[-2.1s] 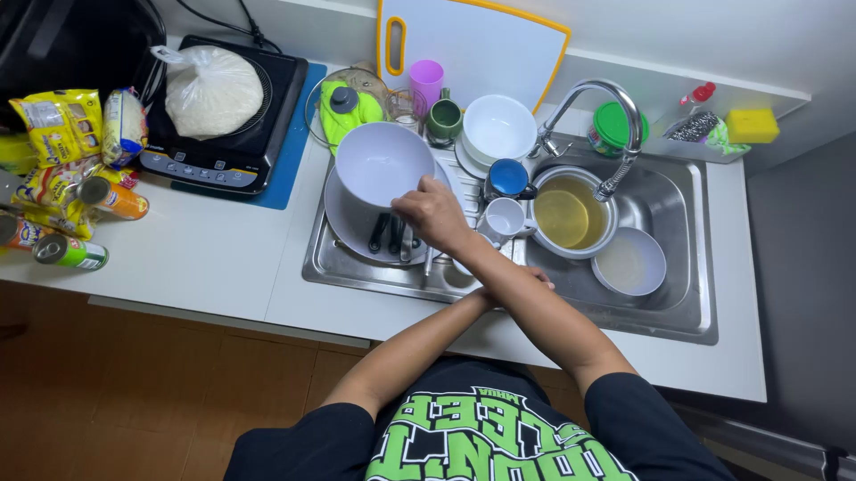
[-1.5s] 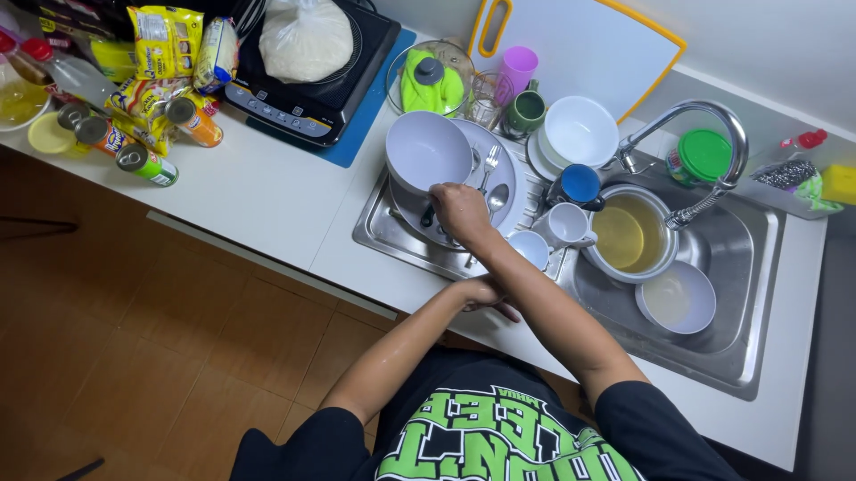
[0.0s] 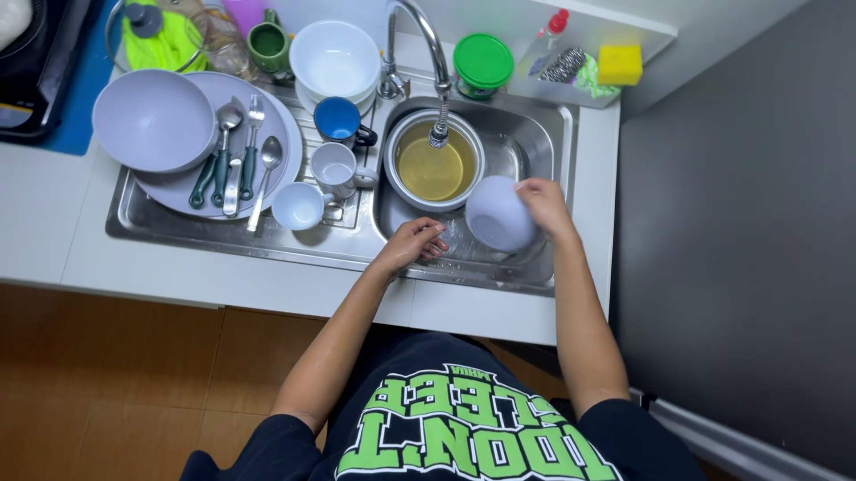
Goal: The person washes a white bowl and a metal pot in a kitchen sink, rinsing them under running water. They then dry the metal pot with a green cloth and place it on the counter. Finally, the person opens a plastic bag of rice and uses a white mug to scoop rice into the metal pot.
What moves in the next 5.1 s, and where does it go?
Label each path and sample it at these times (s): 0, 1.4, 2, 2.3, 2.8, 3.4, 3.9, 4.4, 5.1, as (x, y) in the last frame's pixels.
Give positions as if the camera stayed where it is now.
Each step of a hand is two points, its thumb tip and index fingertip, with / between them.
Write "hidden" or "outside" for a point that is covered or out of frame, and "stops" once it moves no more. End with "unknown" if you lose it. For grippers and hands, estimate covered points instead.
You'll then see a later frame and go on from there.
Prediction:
lavender bowl: (500, 214) (479, 178) (468, 185) (486, 192) (532, 194) (510, 192) (505, 191) (500, 217) (469, 200)
left hand: (440, 227)/(445, 231) (443, 176)/(438, 155) (434, 180)/(437, 174) (449, 187)/(449, 187) (484, 207)/(472, 218) (496, 202)/(489, 190) (464, 196)/(470, 203) (450, 220)/(450, 217) (341, 250)/(361, 246)
right hand: (510, 195)/(511, 194) (442, 234)/(445, 175) (486, 192)/(496, 185) (508, 194)/(509, 171) (558, 191)/(572, 157) (548, 215)/(542, 177) (538, 218)/(550, 174) (536, 237)/(543, 201) (446, 250)/(446, 239)

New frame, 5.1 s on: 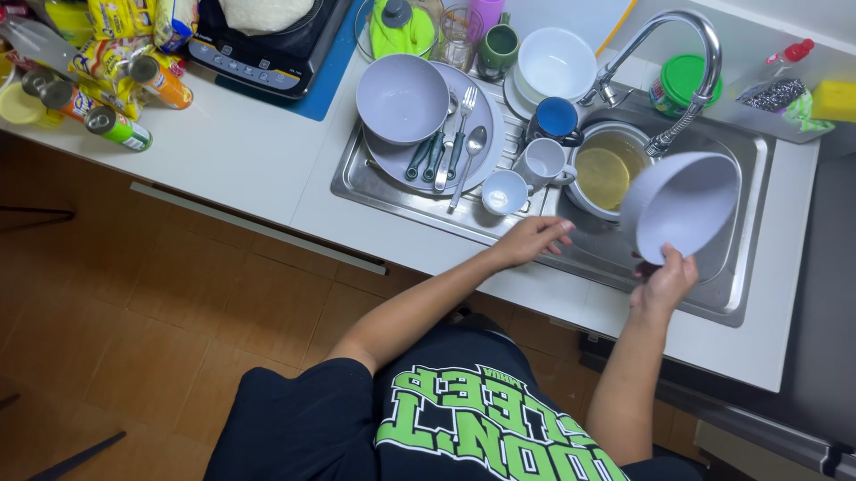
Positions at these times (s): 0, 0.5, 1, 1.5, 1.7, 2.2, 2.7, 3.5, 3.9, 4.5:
lavender bowl: (679, 207) (563, 191) (496, 145) (496, 101) (497, 103) stops
metal pot: (609, 171) (609, 171) (609, 171) (609, 171) (609, 171) (609, 171) (609, 171) (609, 171) (609, 171) (630, 196)
left hand: (567, 226)/(573, 229) (404, 152)/(395, 138) (388, 141)/(381, 132) (377, 144)/(372, 136) (381, 147)/(377, 130) (430, 166)/(432, 137) (525, 231)/(529, 206) (629, 280)/(629, 257) (633, 261)/(629, 236) (645, 238)/(629, 215)
right hand: (670, 246)/(668, 236) (581, 222)/(575, 219) (492, 182)/(496, 176) (477, 125)/(477, 131) (473, 125)/(471, 128) (460, 151)/(478, 159) (543, 242)/(544, 225) (663, 298)/(650, 288) (661, 251)/(661, 243) (651, 221)/(653, 225)

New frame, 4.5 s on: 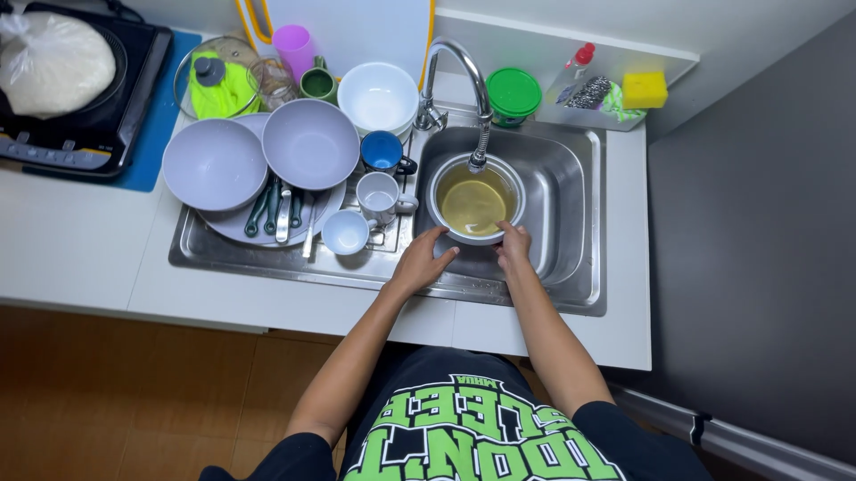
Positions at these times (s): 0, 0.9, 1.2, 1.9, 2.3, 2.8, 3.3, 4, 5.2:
metal pot: (476, 199) (514, 225) (537, 219) (566, 200) (569, 193) (572, 196) (570, 200) (569, 177) (576, 202)
left hand: (456, 250)/(445, 228) (461, 266)/(453, 246) (462, 272)/(453, 259) (464, 266)/(449, 261) (470, 249)/(455, 239) (470, 203)/(466, 198) (470, 193)/(468, 190) (489, 212)/(494, 209) (476, 211)/(465, 210)
right hand: (497, 220)/(503, 223) (545, 232)/(545, 230) (567, 227)/(567, 224) (588, 206)/(592, 219) (590, 201)/(591, 210) (593, 206)/(592, 217) (590, 208)/(589, 216) (552, 217)/(571, 233) (607, 223)/(600, 224)

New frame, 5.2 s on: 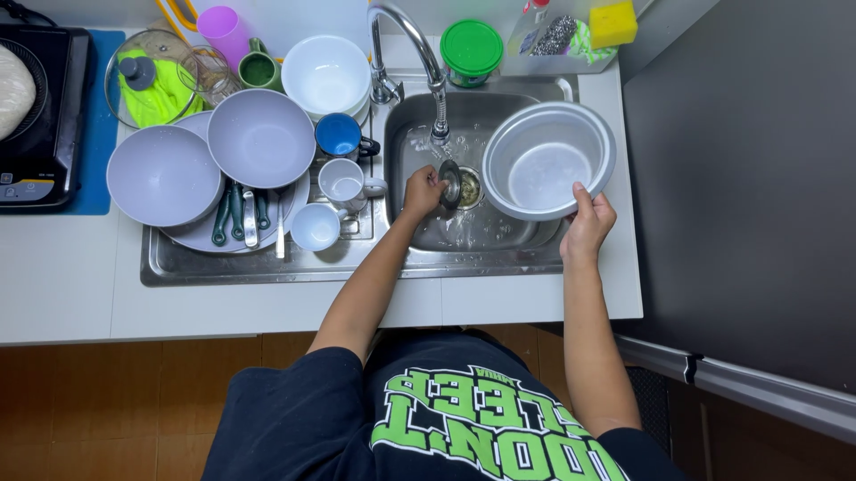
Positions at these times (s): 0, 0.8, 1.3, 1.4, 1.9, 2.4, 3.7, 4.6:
metal pot: (548, 160) (595, 164) (603, 159) stops
metal sink strainer: (451, 184) (453, 194) (455, 182) (454, 183) (443, 190) (436, 185) (433, 156) (428, 154)
left hand: (447, 185)/(435, 185) (449, 186)/(440, 191) (442, 178)/(434, 183) (439, 178)/(432, 184) (430, 186)/(422, 190) (420, 179)/(414, 185) (416, 151)/(414, 159) (416, 152)/(410, 156)
right hand: (579, 182)/(572, 184) (626, 205)/(619, 196) (651, 225)/(641, 233) (619, 218)/(623, 223) (420, 133)/(418, 85) (388, 113)/(387, 83) (392, 87)/(394, 76) (441, 118)/(443, 117)

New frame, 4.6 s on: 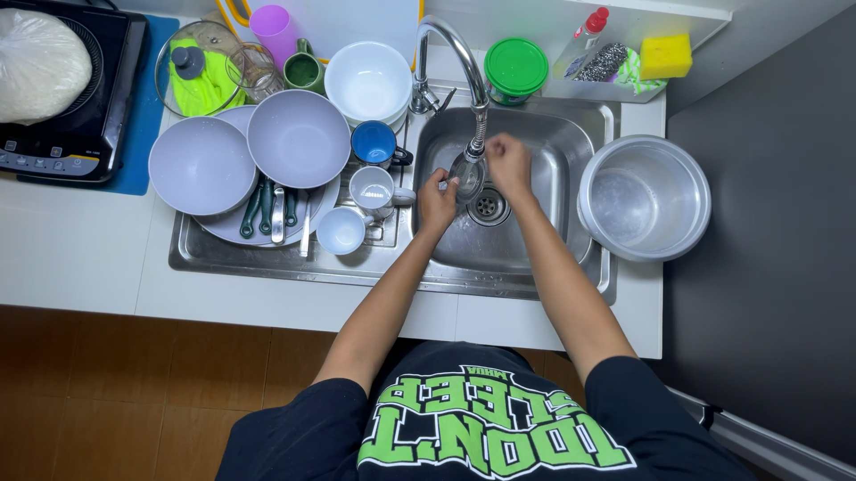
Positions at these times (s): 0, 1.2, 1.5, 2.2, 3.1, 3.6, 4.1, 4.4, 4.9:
metal sink strainer: (467, 178) (478, 182) (477, 193) (475, 200) (483, 181) (489, 193) (493, 203) (491, 199) (501, 204)
left hand: (458, 179)/(450, 182) (471, 180)/(465, 180) (471, 194)/(465, 192) (468, 206)/(464, 204) (466, 183)/(453, 173) (462, 180)/(466, 169) (480, 203)/(471, 194) (468, 216)/(471, 194) (471, 159)/(465, 157)
right hand: (487, 146)/(488, 144) (512, 203)/(506, 191) (497, 225)/(490, 200) (508, 223)/(489, 209) (511, 176)/(502, 172) (518, 180)/(524, 194) (521, 204)/(525, 193) (510, 221)/(514, 208) (508, 228)/(517, 241)

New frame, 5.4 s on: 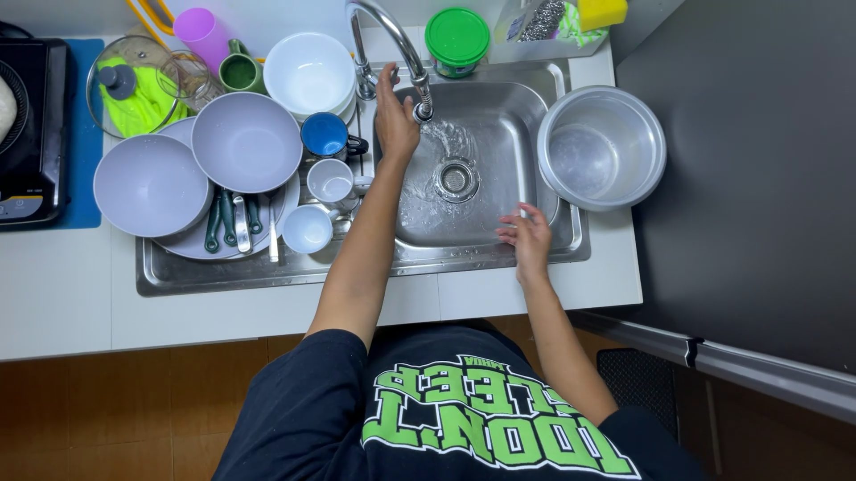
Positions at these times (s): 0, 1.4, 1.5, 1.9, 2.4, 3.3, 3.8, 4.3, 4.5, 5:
metal pot: (602, 147) (449, 171) (458, 164) (450, 168) (443, 165) (467, 160) (450, 159) (441, 158) (451, 172) (460, 181)
left hand: (406, 100)/(391, 62) (412, 180)/(402, 178) (423, 181)/(414, 182) (412, 181)/(404, 179) (406, 179)/(396, 175) (437, 163)/(426, 164) (427, 170)/(406, 150) (414, 169)/(401, 147) (418, 180)/(405, 157) (420, 169)/(414, 172)
right hand: (514, 213)/(516, 205) (435, 208)/(457, 213) (439, 175)/(458, 159) (437, 193)/(451, 196) (441, 190)/(455, 163) (439, 196)/(441, 186) (434, 200)/(432, 183) (420, 166)/(421, 194) (444, 169)/(458, 173) (450, 207)/(461, 200)

